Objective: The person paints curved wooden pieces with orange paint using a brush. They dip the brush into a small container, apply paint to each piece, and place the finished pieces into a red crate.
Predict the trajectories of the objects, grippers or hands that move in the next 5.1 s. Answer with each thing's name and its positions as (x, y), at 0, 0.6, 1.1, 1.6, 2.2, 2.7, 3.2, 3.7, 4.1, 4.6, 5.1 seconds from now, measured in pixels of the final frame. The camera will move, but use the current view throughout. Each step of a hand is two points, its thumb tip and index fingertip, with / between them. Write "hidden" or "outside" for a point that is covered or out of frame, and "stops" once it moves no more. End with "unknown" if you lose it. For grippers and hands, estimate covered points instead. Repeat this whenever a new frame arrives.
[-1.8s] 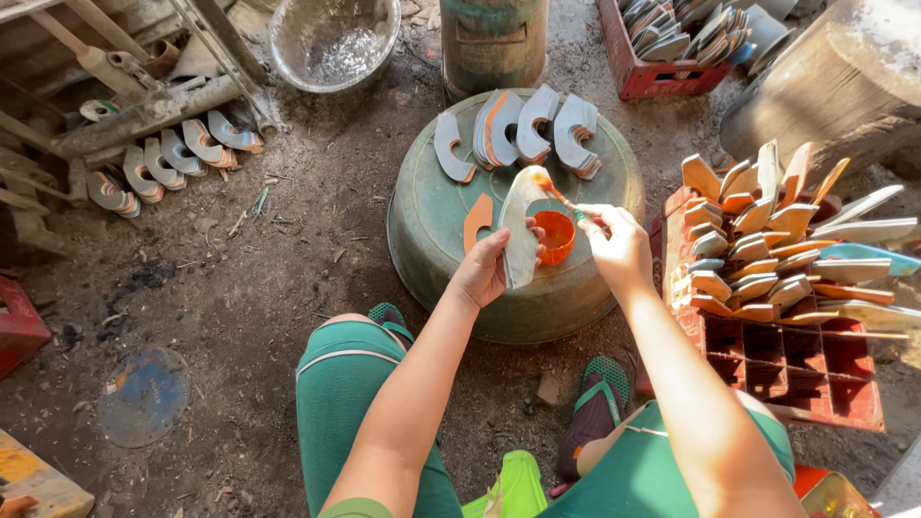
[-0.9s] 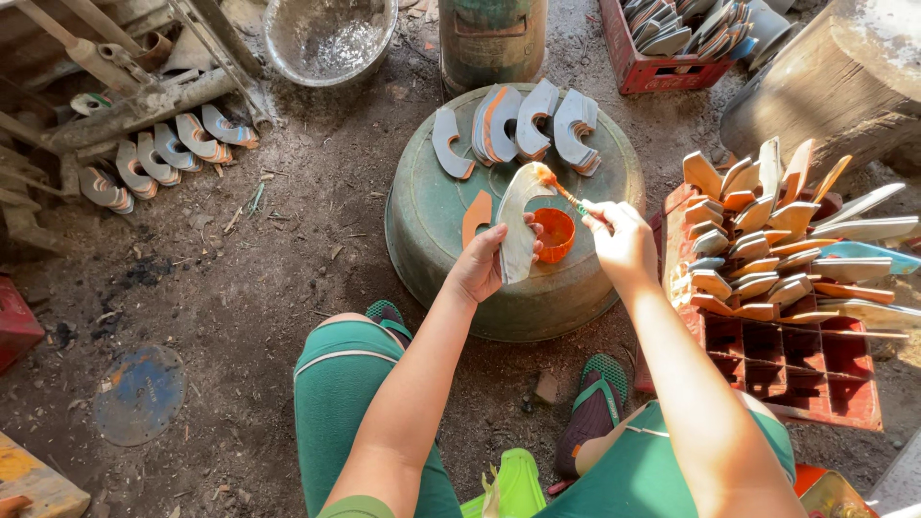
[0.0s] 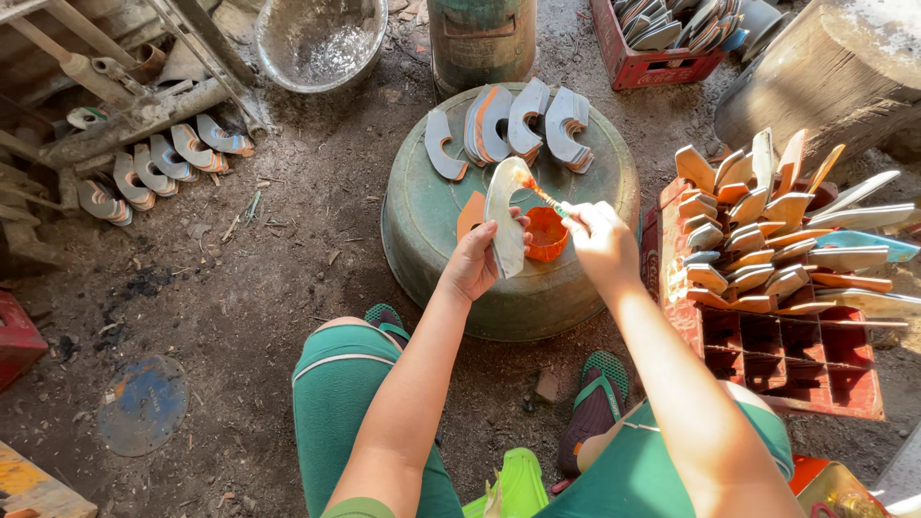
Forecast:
grey curved piece: (502, 214) (495, 210) (508, 223) (509, 221) (510, 225) (502, 206) (516, 175) (543, 175) (616, 191) (752, 257) (762, 349)
green and white toothbrush: (555, 206) (560, 203) (577, 200) (586, 195) (575, 204) (588, 205) (565, 237) (587, 241) stops
left hand: (493, 220)/(517, 208) (485, 217)/(509, 204) (494, 226)/(521, 217) (494, 226)/(522, 217) (497, 229)/(525, 225) (490, 215)/(516, 202) (515, 209)/(520, 184) (544, 190)/(549, 174) (625, 218)/(630, 190) (743, 306)/(752, 286) (757, 366)/(715, 293)
right hand: (571, 217)/(571, 205) (575, 219)/(575, 206) (589, 212)/(590, 201) (594, 210)/(594, 198) (583, 220)/(581, 209) (603, 216)/(603, 207) (577, 227)/(576, 233) (585, 192)/(577, 186) (622, 243)/(618, 232) (724, 324)/(711, 312) (737, 377)/(710, 369)

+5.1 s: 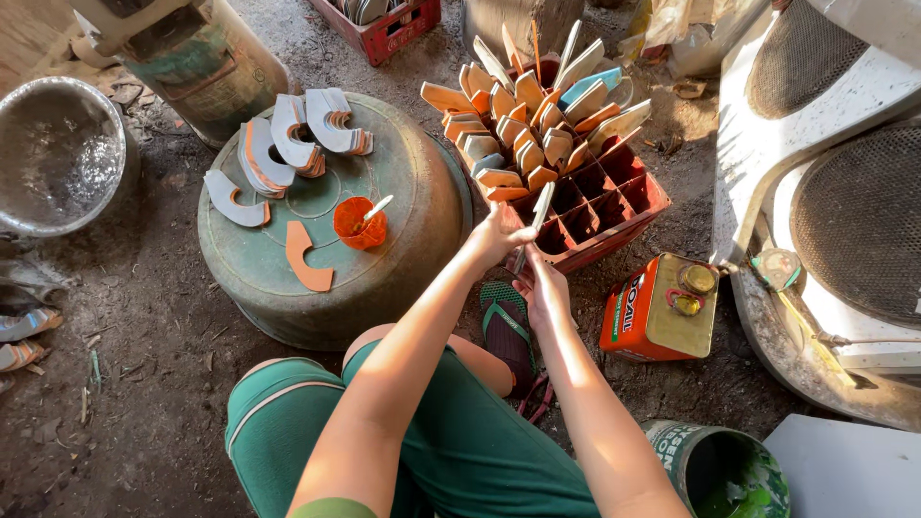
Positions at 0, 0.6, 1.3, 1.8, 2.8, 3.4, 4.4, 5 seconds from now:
left hand: (537, 231)/(491, 195) (497, 227)/(484, 219) (514, 221)/(514, 210) (507, 218)/(511, 208) (513, 213)/(512, 196) stops
right hand: (533, 247)/(520, 254) (537, 213)/(512, 232) (532, 210)/(502, 219) (535, 223)/(488, 243) (545, 239)/(540, 236) (549, 227)/(552, 215) (548, 214)/(548, 204) (550, 211)/(549, 199)

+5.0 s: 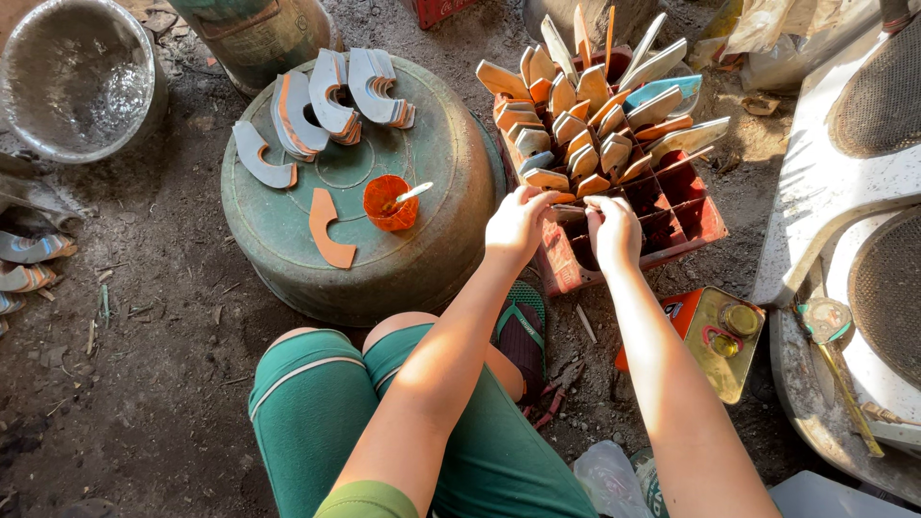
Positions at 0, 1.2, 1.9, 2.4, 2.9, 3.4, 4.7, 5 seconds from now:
grey curved piece: (570, 209) (531, 215) stops
orange curved piece: (322, 230) (299, 205) (300, 190) (334, 166) (326, 181) (301, 177) (309, 163) (300, 166)
green and white toothbrush: (412, 193) (396, 201) (391, 186) (394, 177) (416, 174) (421, 148) (386, 179) (389, 175)
left hand: (551, 210)/(556, 192) (313, 233)/(300, 218) (317, 210)/(317, 189) (357, 188)/(353, 174) (344, 205)/(343, 190) (321, 206)/(320, 187) (329, 198)/(331, 181) (319, 200)/(321, 184)
right hand: (589, 211)/(590, 198) (405, 189)/(409, 187) (402, 178)/(414, 164) (399, 174)/(415, 171) (430, 166)/(449, 174) (439, 172)/(454, 167) (405, 194)/(403, 185) (408, 191)/(406, 179)

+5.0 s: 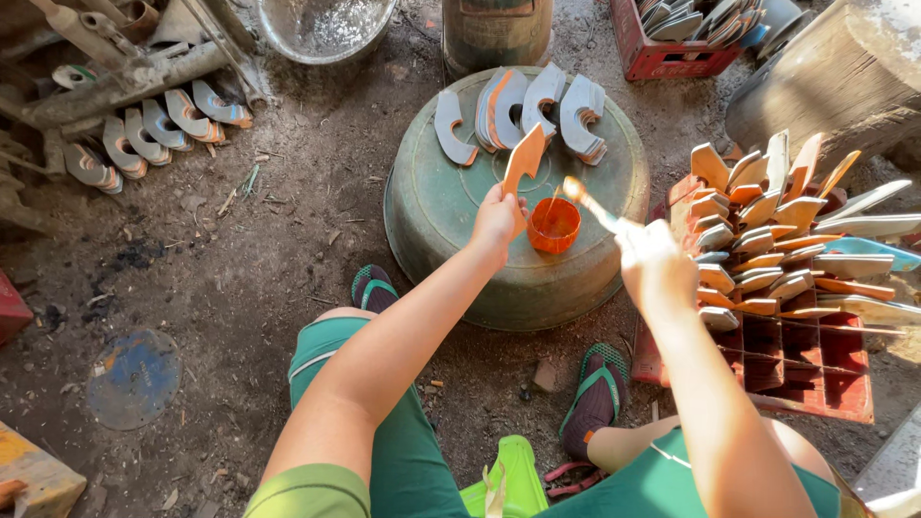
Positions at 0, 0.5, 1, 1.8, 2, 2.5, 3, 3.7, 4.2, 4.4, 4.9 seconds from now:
orange curved piece: (520, 165) (521, 169) (523, 168) (520, 172) (519, 169) (514, 170) (514, 169) (513, 166) (517, 168) (519, 172) (521, 190)
green and white toothbrush: (600, 213) (609, 208) (619, 210) (595, 208) (611, 198) (630, 191) (609, 216) (644, 170) (614, 207) (618, 189) (620, 179)
right hand: (620, 238)/(622, 225) (629, 233)/(631, 216) (640, 235)/(641, 224) (612, 227)/(613, 215) (631, 223)/(634, 210) (653, 222)/(662, 210) (643, 222)/(643, 215) (657, 206)/(662, 194) (632, 230)/(637, 218) (640, 220)/(643, 208) (642, 216)/(645, 200)

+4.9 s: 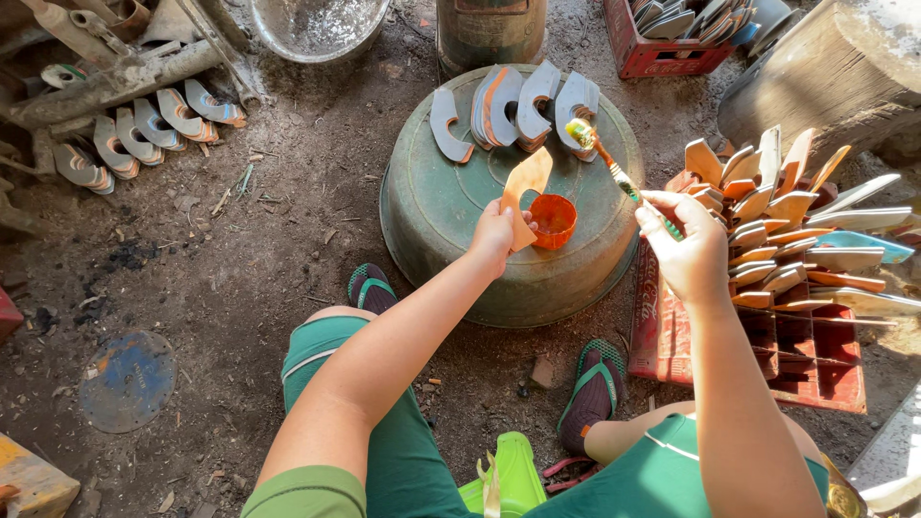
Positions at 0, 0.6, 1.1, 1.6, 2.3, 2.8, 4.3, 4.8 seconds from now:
orange curved piece: (520, 187) (533, 191) (539, 181) (544, 174) (546, 171) (554, 170) (554, 159) (561, 161)
green and white toothbrush: (620, 176) (603, 199) (593, 202) (621, 190) (607, 191) (632, 184) (591, 202) (648, 171)
left hand: (507, 208)/(516, 199) (516, 210)/(528, 201) (521, 207)/(532, 198) (521, 200)/(533, 192) (523, 200)/(533, 192) (527, 199)/(535, 191) (530, 185)/(541, 181) (536, 188)/(543, 189)
right hand: (641, 213)/(644, 197) (624, 225)/(625, 209) (616, 228)/(621, 219) (631, 217)/(640, 216) (621, 218)/(629, 217) (646, 210)/(654, 208) (606, 225)/(612, 222) (664, 201)/(668, 200)

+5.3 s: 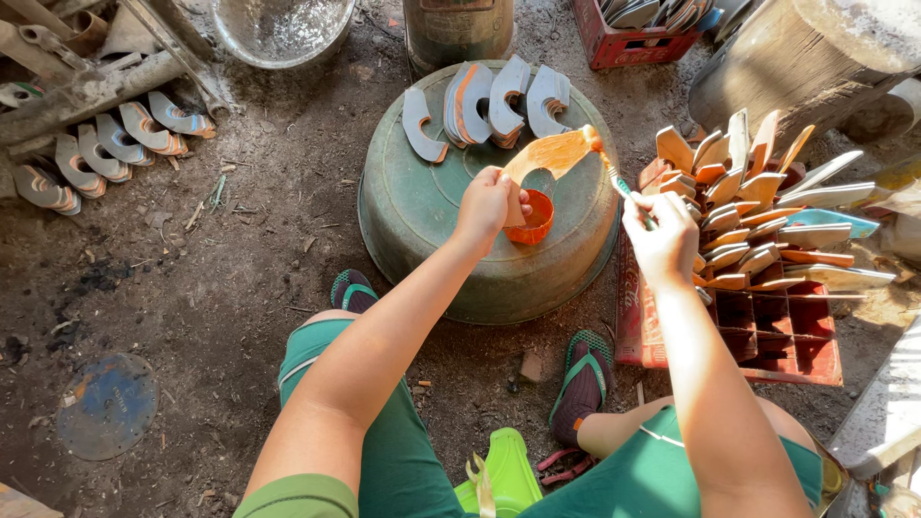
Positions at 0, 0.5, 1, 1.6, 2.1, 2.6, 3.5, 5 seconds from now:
orange curved piece: (537, 158) (535, 161) (519, 155) (518, 158) (537, 164) (514, 177) (497, 174) (505, 174)
green and white toothbrush: (616, 178) (606, 181) (560, 200) (580, 184) (569, 194) (589, 178) (589, 202) (532, 221)
left hand: (506, 174)/(518, 176) (508, 179)/(518, 181) (498, 176)/(507, 178) (501, 180)/(509, 179) (529, 197)/(538, 182) (511, 198)/(519, 186) (469, 220)/(475, 204) (472, 225)/(475, 203)
right hand: (630, 201)/(637, 199) (620, 205)/(628, 204) (578, 225)/(583, 219) (596, 213)/(602, 211) (592, 218)/(596, 215) (608, 208)/(610, 200) (615, 212)/(614, 218) (547, 214)/(551, 214)

